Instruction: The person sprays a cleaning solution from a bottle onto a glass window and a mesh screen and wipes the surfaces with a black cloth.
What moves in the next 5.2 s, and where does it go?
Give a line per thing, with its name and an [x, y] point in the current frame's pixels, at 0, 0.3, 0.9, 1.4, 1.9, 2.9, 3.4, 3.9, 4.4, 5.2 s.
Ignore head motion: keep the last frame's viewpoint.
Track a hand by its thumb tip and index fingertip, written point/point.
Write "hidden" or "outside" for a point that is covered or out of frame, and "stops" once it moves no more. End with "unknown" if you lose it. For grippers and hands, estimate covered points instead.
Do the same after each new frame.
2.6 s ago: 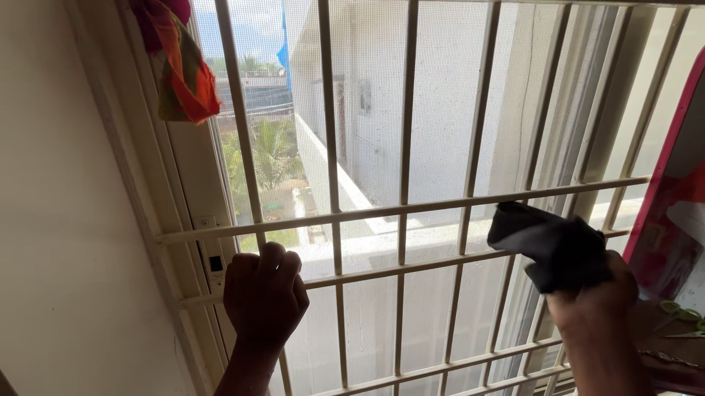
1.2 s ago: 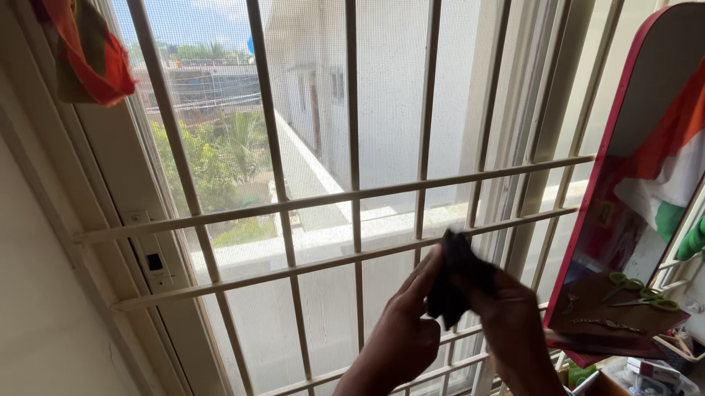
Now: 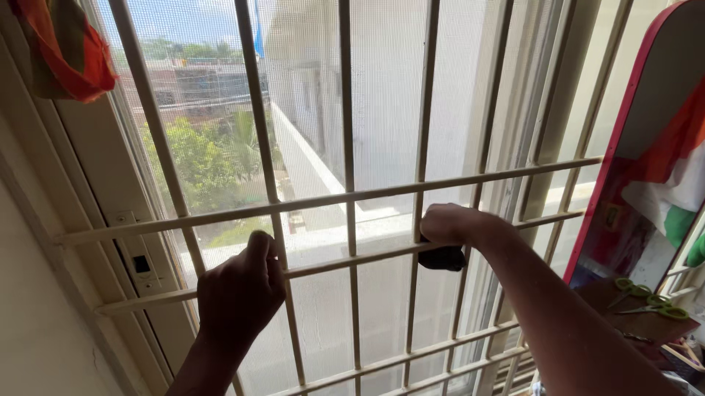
black cloth: [443, 256] [425, 233] [521, 254] [453, 273] [425, 269] [437, 300] [441, 240] [412, 302] [477, 262] [429, 230]
right hand: [432, 236]/[434, 249] [436, 233]/[426, 242] [558, 231]/[557, 229] [473, 270]/[476, 259] [430, 278]/[428, 263] [450, 311]/[454, 298] [431, 252]/[442, 231] [425, 315]/[416, 294] [476, 268]/[492, 251] [444, 225]/[438, 204]

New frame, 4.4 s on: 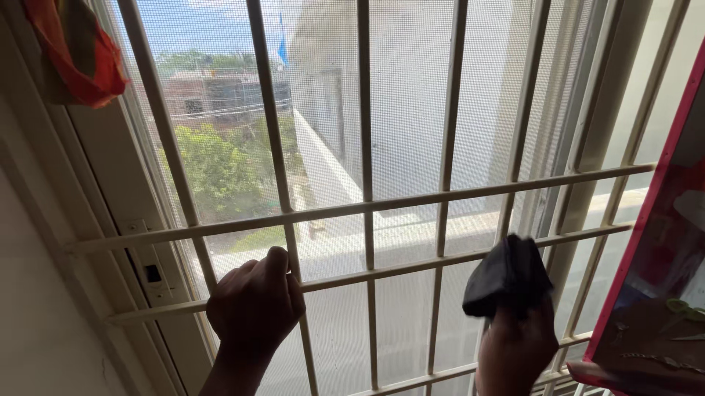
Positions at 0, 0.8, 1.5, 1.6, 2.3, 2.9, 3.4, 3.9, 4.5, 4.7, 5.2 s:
black cloth: [508, 279] [453, 243] [419, 246] [415, 246] [413, 293] [406, 323] [383, 354] [365, 343] [334, 372] [338, 372] [424, 295]
left hand: [274, 259]/[281, 273] [278, 255]/[281, 273] [273, 259]/[281, 279] [271, 261]/[280, 280] [274, 257]/[281, 280] [274, 253]/[281, 276] [285, 251]/[279, 271] [292, 257]/[285, 262] [288, 257]/[281, 270] [288, 259]/[282, 269] [275, 258]/[277, 273]
right hand: [506, 286]/[524, 268] [470, 238]/[463, 214] [391, 251]/[385, 253] [398, 250]/[389, 256] [404, 319]/[411, 301] [411, 344]/[408, 330] [401, 356]/[391, 350] [390, 356]/[387, 345] [344, 392]/[335, 372] [362, 387]/[346, 370] [427, 316]/[429, 293]

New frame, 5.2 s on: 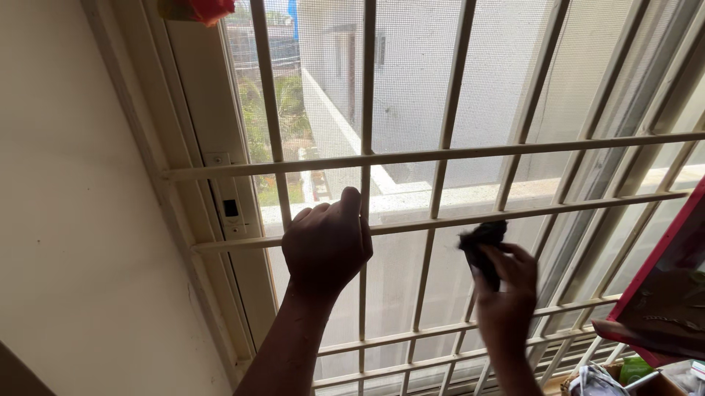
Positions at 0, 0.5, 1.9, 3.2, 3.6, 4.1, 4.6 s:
black cloth: [483, 249] [467, 297] [441, 187] [348, 184] [313, 223] [255, 230] [326, 282]
left hand: [349, 200]/[351, 214] [351, 199]/[351, 217] [363, 197]/[355, 215] [272, 239]/[275, 227] [255, 240]/[255, 231] [259, 247]/[234, 219] [265, 249]/[278, 240]
right hand: [483, 269]/[488, 247] [458, 318]/[456, 294] [437, 205]/[426, 195] [361, 208]/[344, 193] [331, 228]/[328, 233] [289, 247]/[263, 229] [346, 301]/[340, 275]

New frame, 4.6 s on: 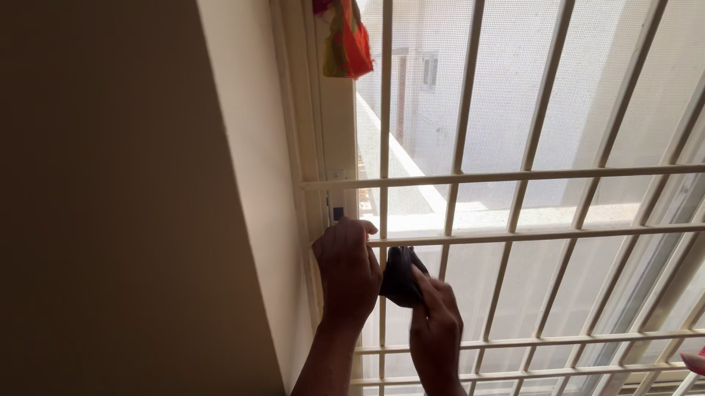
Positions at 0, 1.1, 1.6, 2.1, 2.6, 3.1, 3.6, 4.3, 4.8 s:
black cloth: [402, 276] [420, 325] [378, 311] [429, 303] [400, 296] [395, 295] [410, 288] [457, 303] [401, 327]
left hand: [361, 240]/[374, 233] [361, 242]/[380, 236] [379, 232]/[388, 227] [421, 249]/[400, 274] [406, 269]/[392, 280] [403, 249]/[393, 266] [401, 251]/[395, 262] [429, 301]/[428, 288] [366, 250]/[355, 242]
right hand: [420, 295]/[415, 271] [443, 336]/[436, 320] [405, 314]/[394, 297] [479, 287]/[468, 273] [422, 304]/[428, 296] [420, 309]/[419, 275] [412, 296]/[417, 283] [481, 301]/[484, 285] [404, 328]/[402, 312]

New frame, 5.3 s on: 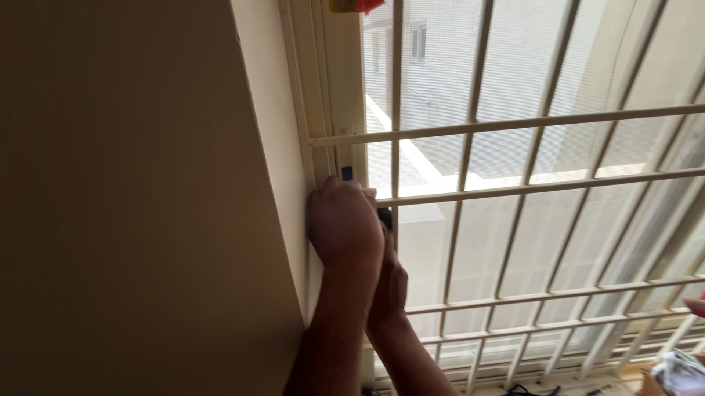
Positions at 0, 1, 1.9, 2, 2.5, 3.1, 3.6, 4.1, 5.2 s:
black cloth: [384, 219] [420, 212] [404, 282] [412, 274] [402, 279] [406, 235] [396, 280] [404, 232] [403, 241]
left hand: [368, 191]/[361, 199] [366, 198]/[372, 183] [385, 177]/[384, 187] [383, 177]/[384, 188] [381, 175]/[382, 185] [383, 180]/[384, 180] [382, 182]/[380, 193] [382, 183]/[381, 180] [385, 183]/[381, 182]
right hand: [351, 249]/[372, 220] [424, 230]/[424, 217] [406, 286]/[403, 278] [413, 278]/[410, 269] [399, 277]/[398, 274] [402, 233]/[403, 214] [396, 284]/[394, 272] [404, 240]/[400, 231] [413, 253]/[407, 244]

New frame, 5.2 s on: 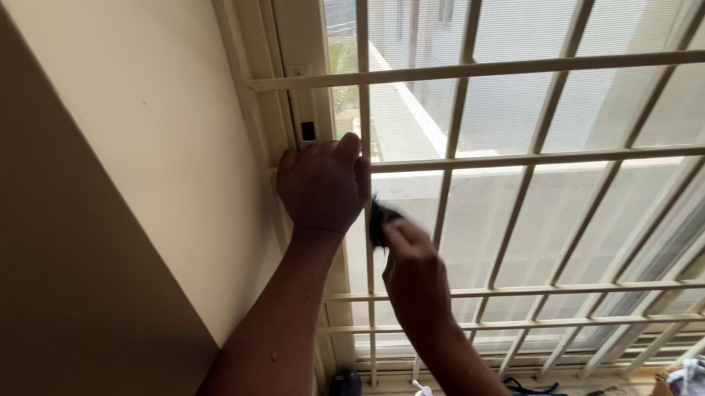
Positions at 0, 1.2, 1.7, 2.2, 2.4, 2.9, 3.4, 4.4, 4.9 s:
black cloth: [382, 224] [459, 216] [570, 230] [517, 274] [545, 265] [445, 247] [572, 225] [669, 190] [567, 260]
left hand: [356, 154]/[351, 152] [341, 149]/[345, 157] [341, 154]/[343, 161] stops
right hand: [393, 238]/[387, 228] [453, 241]/[458, 217] [573, 251]/[586, 236] [521, 285]/[522, 265] [543, 274]/[549, 255] [441, 263]/[450, 246] [589, 254]/[594, 239] [654, 196]/[672, 187] [564, 274]/[569, 264]

